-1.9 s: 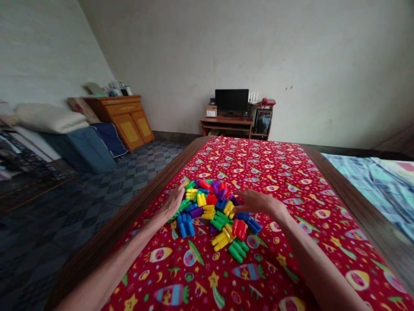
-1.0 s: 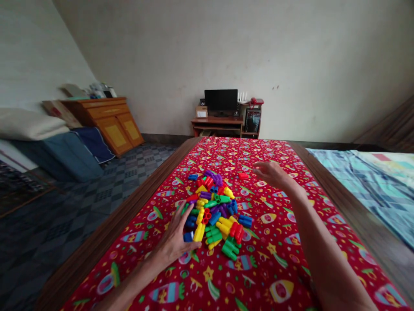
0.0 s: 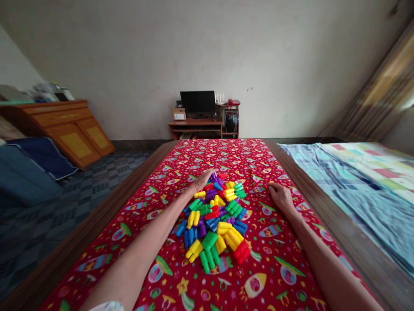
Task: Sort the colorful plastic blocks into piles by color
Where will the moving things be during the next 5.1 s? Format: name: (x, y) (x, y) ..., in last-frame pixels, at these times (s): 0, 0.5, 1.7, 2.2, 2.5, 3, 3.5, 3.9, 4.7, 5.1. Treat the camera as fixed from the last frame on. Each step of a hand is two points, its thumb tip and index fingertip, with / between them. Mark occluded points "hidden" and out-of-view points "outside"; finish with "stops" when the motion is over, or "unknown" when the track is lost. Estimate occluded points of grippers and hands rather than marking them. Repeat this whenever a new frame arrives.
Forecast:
red plastic block: hidden hidden hidden hidden hidden hidden (234, 169) (267, 167) (273, 166) (269, 165)
red plastic block: (242, 252) (242, 252) (242, 252) (233, 223) (228, 207) stops
left hand: (212, 172)/(220, 174) (228, 243)/(241, 224) (214, 219)/(211, 186) (230, 230)/(240, 216) (214, 209)/(217, 189) (191, 176)/(195, 171) (190, 175)/(194, 175) (191, 178)/(195, 177) (192, 179)/(196, 179) (195, 178)/(200, 177)
right hand: (270, 187)/(265, 186) (269, 187)/(265, 186) (233, 179)/(228, 175) (232, 226)/(231, 196) (229, 197)/(227, 184) (224, 178)/(221, 173) (238, 172)/(237, 172) (273, 165)/(271, 169) (278, 169)/(276, 162) (222, 173)/(219, 172)

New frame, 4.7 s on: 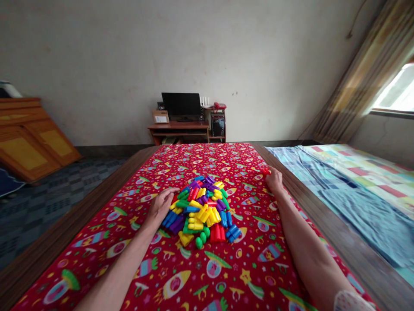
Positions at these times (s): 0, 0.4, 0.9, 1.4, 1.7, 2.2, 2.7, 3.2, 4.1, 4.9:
red plastic block: hidden hidden (198, 184) (210, 172) (261, 163) hidden hidden hidden hidden hidden
red plastic block: (193, 194) (193, 194) (193, 194) (193, 194) (188, 197) (185, 189) (224, 159) (263, 166) hidden hidden
left hand: (174, 193)/(179, 192) (178, 192)/(185, 190) (187, 201)/(188, 198) (190, 202)/(190, 197) (188, 200)/(189, 197) (184, 193)/(185, 198) (179, 188)/(183, 184) (188, 191)/(189, 195) (185, 190)/(187, 195) (185, 185)/(180, 178)
right hand: (270, 175)/(267, 167) (211, 184)/(207, 182) (205, 187)/(196, 182) (209, 175)/(207, 171) (257, 164)/(257, 161) (242, 158)/(239, 157) (225, 165)/(222, 158) (263, 168)/(260, 164) (222, 167)/(218, 166) (196, 179)/(190, 174)

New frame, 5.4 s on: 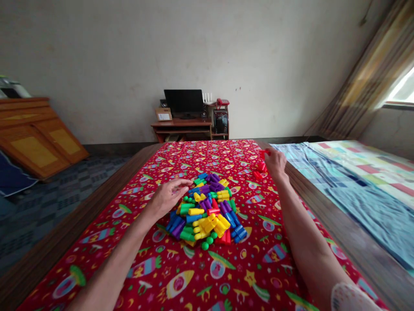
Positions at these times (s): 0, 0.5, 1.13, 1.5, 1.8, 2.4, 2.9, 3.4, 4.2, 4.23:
red plastic block: hidden hidden hidden hidden hidden (202, 202) (202, 202) (202, 202) (236, 161) (241, 161)
left hand: (191, 188)/(193, 186) (198, 198)/(202, 196) (201, 211)/(205, 200) (193, 199)/(194, 202) (217, 215)/(222, 207) (190, 204)/(192, 205) (197, 208)/(200, 198) (197, 207)/(199, 201) (206, 206)/(207, 202) (207, 211)/(209, 205)
right hand: (265, 154)/(263, 152) (267, 159)/(266, 161) (257, 175)/(254, 171) (262, 175)/(265, 169) (244, 168)/(246, 168) (208, 206)/(201, 203) (234, 168)/(226, 166) (267, 161)/(262, 158) (237, 164)/(236, 164) (243, 163)/(242, 163)

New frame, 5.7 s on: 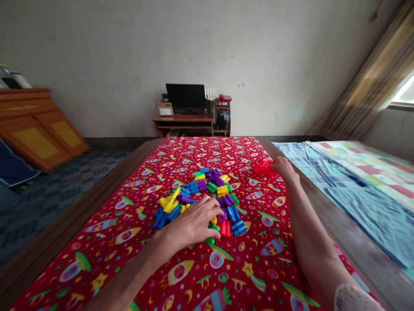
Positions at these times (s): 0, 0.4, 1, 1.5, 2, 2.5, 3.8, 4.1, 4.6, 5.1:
blue plastic block: (239, 228) (239, 228) (239, 228) (239, 228) (237, 220) hidden (225, 253) stops
purple plastic block: hidden hidden hidden hidden hidden hidden (199, 182) (199, 182) (199, 182) (235, 159)
left hand: (216, 233)/(221, 219) (230, 241)/(231, 226) (199, 183)/(202, 187) (184, 176)/(187, 181) (252, 250)/(256, 230) (212, 205)/(216, 201) (174, 186)/(179, 185) stops
right hand: (274, 166)/(272, 165) (250, 156)/(250, 160) (203, 196)/(200, 196) (195, 209)/(192, 207) (272, 157)/(266, 155) (254, 157)/(250, 155) (238, 169)/(234, 163) (203, 193)/(204, 192) (206, 181)/(201, 178) (236, 163)/(232, 163)

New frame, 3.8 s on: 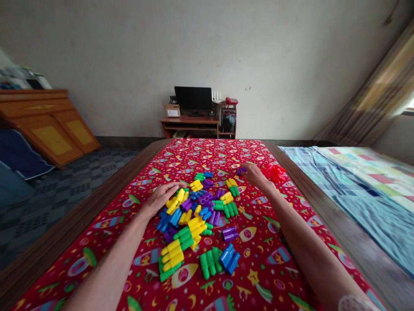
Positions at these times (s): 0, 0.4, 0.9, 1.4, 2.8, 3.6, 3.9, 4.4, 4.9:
purple plastic block: (207, 183) (207, 183) (207, 183) (241, 162) hidden hidden hidden hidden hidden
purple plastic block: hidden hidden hidden hidden hidden (198, 186) (194, 187) (244, 159) hidden
left hand: (181, 186)/(185, 186) (182, 186)/(185, 187) (181, 187)/(185, 187) (180, 188)/(185, 188) (179, 188)/(185, 188) (183, 188)/(190, 182) (194, 190)/(193, 188) stops
right hand: (244, 172)/(240, 166) (209, 195)/(210, 195) (212, 184)/(207, 180) (242, 166)/(237, 166) (246, 170)/(242, 169) (207, 185)/(202, 190) (200, 186)/(199, 193) (243, 161)/(241, 162) (225, 169)/(220, 168)

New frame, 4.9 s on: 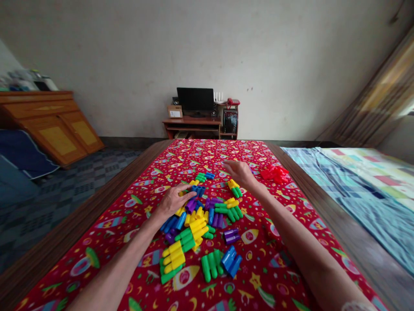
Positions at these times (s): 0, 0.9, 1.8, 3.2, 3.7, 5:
purple plastic block: (211, 204) (211, 204) (211, 204) (220, 198) (246, 171) hidden
left hand: (197, 192)/(195, 189) (191, 187)/(194, 183) (188, 187)/(192, 187) stops
right hand: (227, 170)/(222, 169) (259, 169)/(250, 167) (251, 179)/(252, 173) (220, 203)/(218, 206) (250, 173)/(250, 175) (206, 203)/(204, 203)

